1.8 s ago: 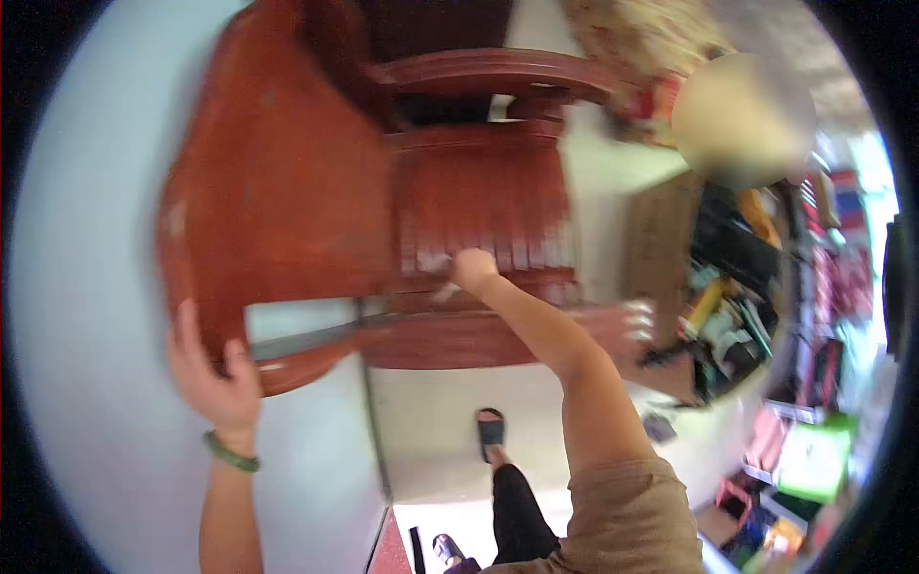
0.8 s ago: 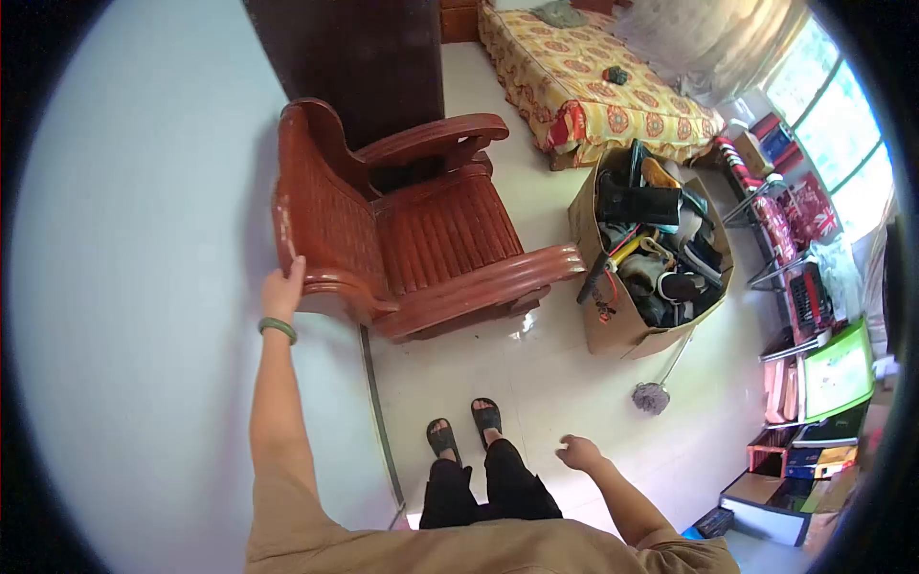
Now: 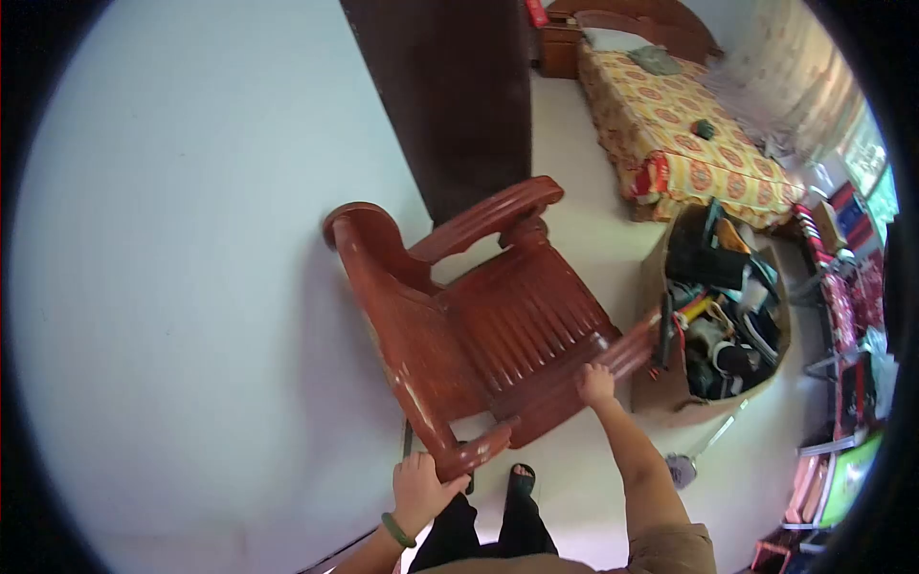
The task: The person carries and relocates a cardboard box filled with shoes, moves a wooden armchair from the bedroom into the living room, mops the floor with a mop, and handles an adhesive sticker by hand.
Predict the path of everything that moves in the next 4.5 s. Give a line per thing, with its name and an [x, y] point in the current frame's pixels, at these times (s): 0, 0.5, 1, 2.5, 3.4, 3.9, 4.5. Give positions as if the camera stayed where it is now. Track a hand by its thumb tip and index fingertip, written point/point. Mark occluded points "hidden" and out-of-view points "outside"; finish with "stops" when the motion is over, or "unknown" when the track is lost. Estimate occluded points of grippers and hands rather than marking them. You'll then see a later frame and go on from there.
red-brown wooden armchair: [481, 327] [479, 330] [496, 370] [491, 493] [479, 532] [484, 550] [486, 559]
left hand: [469, 479]/[434, 465] [459, 480]/[427, 465] [366, 549]/[338, 524] outside outside outside outside
right hand: [577, 379]/[585, 371] [572, 363]/[581, 364] [538, 475]/[548, 474] outside outside outside outside

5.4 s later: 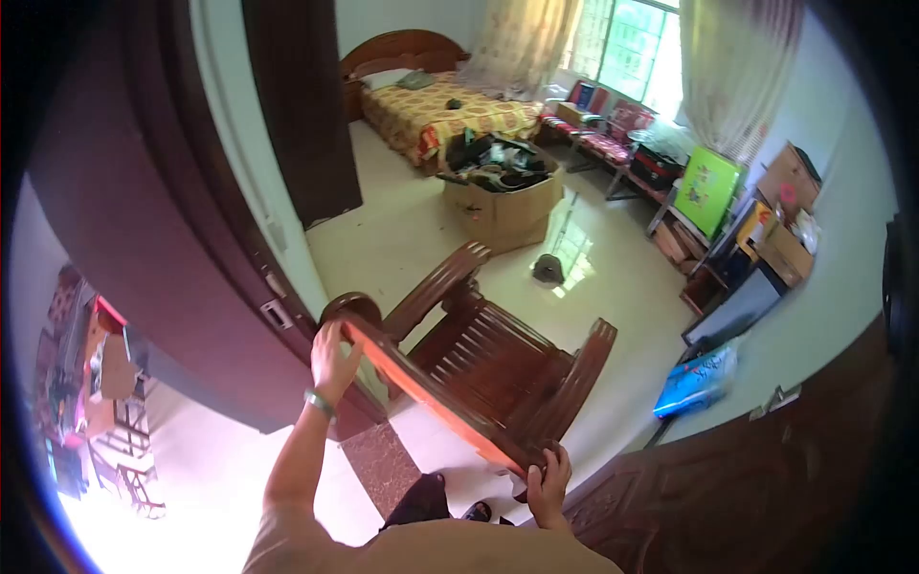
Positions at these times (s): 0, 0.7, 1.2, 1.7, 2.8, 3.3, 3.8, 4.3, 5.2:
red-brown wooden armchair: [467, 376] [462, 358] [498, 400] [475, 413] [440, 488] [442, 488] [407, 507] [327, 536] [231, 563]
left hand: [358, 344]/[338, 323] [362, 304]/[346, 311] [425, 451]/[414, 431] [458, 480]/[452, 461] [364, 509]/[376, 481] [363, 518]/[388, 493] [388, 542]/[388, 514] [304, 561]/[306, 539] outside/[208, 563]
right hand: [533, 470]/[548, 452] [557, 476]/[572, 470] [646, 480]/[651, 477] [610, 473]/[604, 485] outside outside outside outside outside

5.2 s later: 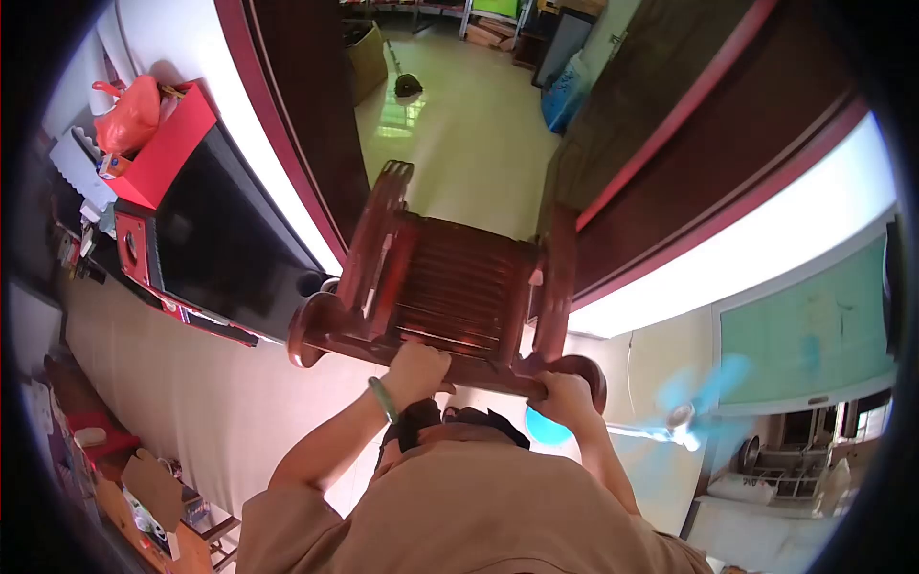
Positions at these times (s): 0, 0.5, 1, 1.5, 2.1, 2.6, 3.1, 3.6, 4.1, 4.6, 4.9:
red-brown wooden armchair: [452, 304] [476, 386] [495, 467] [520, 523] [515, 548] outside outside outside outside outside outside
left hand: [453, 395]/[435, 369] [438, 473]/[419, 448] [429, 540]/[415, 527] outside outside outside outside outside outside outside outside
right hand: [533, 401]/[536, 380] [525, 476]/[532, 459] [513, 541]/[515, 528] outside/[532, 571] outside/[554, 573] outside outside [671, 571]/[662, 572] [696, 558]/[688, 561] [704, 566]/[695, 568] [705, 568]/[697, 571]

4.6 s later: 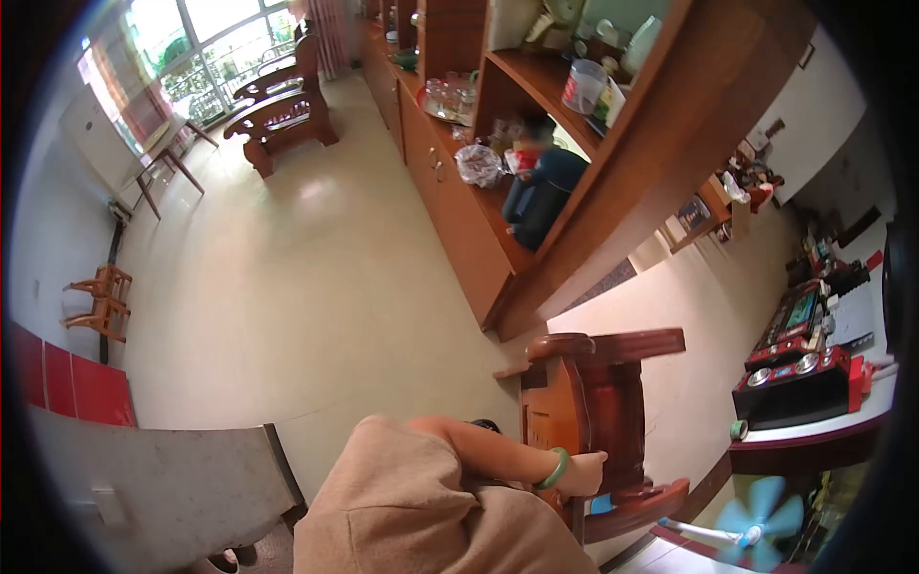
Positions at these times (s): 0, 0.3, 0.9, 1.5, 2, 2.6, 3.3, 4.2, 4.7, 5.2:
red-brown wooden armchair: [596, 423] [562, 459] [499, 468] [519, 464] [452, 441] [280, 368] [197, 274] [181, 197] [173, 170] [167, 148]
left hand: [560, 499]/[572, 484] [511, 525]/[519, 515] [450, 480]/[478, 465] [457, 478]/[476, 469] [376, 435]/[396, 427] [255, 292]/[268, 294] [214, 202]/[220, 209] [195, 155]/[200, 156] [182, 146]/[188, 143] [149, 158]/[157, 152]
right hand: [581, 551]/[596, 536] [563, 552]/[582, 537] [522, 531]/[554, 521] [458, 546]/[482, 557] [369, 513]/[384, 525] [225, 363]/[228, 376] [179, 253]/[181, 261] [165, 195]/[167, 200] [159, 181]/[159, 185] [135, 186]/[137, 184]

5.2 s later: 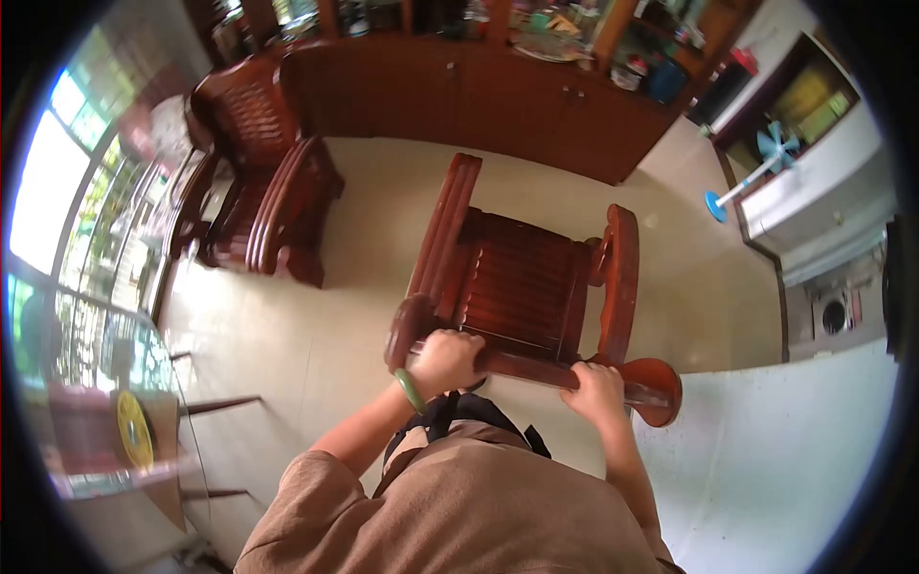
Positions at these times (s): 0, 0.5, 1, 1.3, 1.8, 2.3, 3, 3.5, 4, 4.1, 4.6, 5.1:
red-brown wooden armchair: [520, 298] [483, 376] [523, 438] [516, 498] [553, 505] [595, 491] [595, 507] [543, 483] [528, 480] [522, 482] [480, 508] [441, 556]
left hand: [485, 374]/[479, 349] [517, 454]/[501, 440] [558, 518]/[543, 517] [623, 559]/[609, 543] [600, 565]/[587, 557] [617, 551]/[609, 553] [637, 562]/[631, 551] [470, 533]/[462, 505] [454, 529]/[459, 495] [451, 529]/[458, 497] [444, 563]/[441, 540] outside/[376, 564]
right hand: [568, 390]/[579, 376] [531, 454]/[524, 434] [577, 514]/[570, 510] [636, 537]/[625, 537] [664, 537]/[654, 534] [657, 548]/[666, 543] [716, 486]/[733, 468] [714, 453]/[732, 433] [709, 488]/[721, 484] [710, 489]/[724, 485] [709, 494]/[726, 488] outside/[665, 567]

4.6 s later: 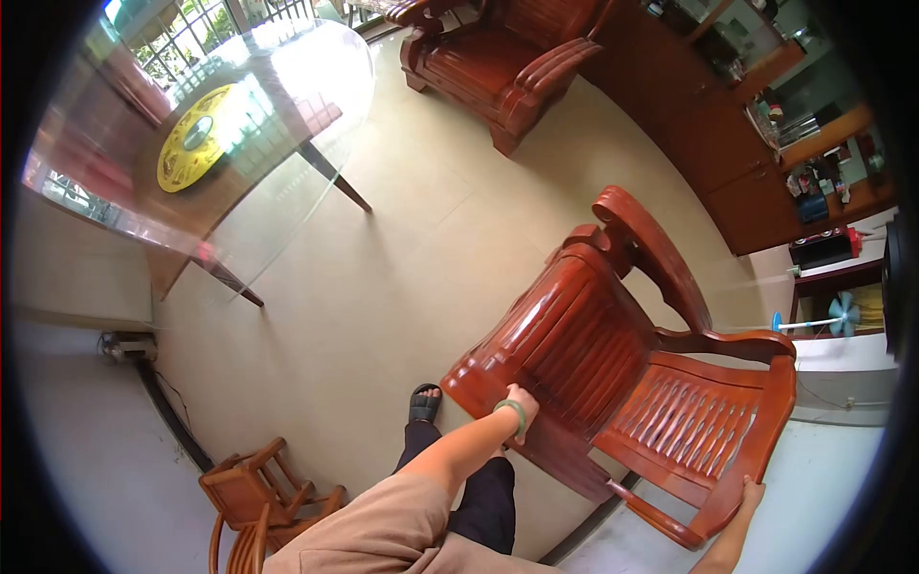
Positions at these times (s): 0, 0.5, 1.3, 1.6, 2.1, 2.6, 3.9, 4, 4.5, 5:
red-brown wooden armchair: [606, 380] [583, 399] [563, 432] [558, 402] [562, 430] [629, 464] [766, 280] [766, 280] hidden hidden
left hand: [516, 442]/[522, 414] [431, 451]/[442, 410] [369, 494]/[367, 476] [269, 499]/[266, 488] [435, 537]/[428, 510] outside [809, 352]/[805, 343] [802, 340]/[796, 332] [825, 285]/[820, 275] [825, 269]/[819, 267]
right hand: [748, 476]/[756, 481] [730, 498]/[745, 494] [711, 544]/[710, 538] [709, 548]/[711, 550] outside outside [779, 416]/[772, 423] [799, 377]/[793, 385] [786, 377]/[783, 380] [823, 308]/[820, 310]

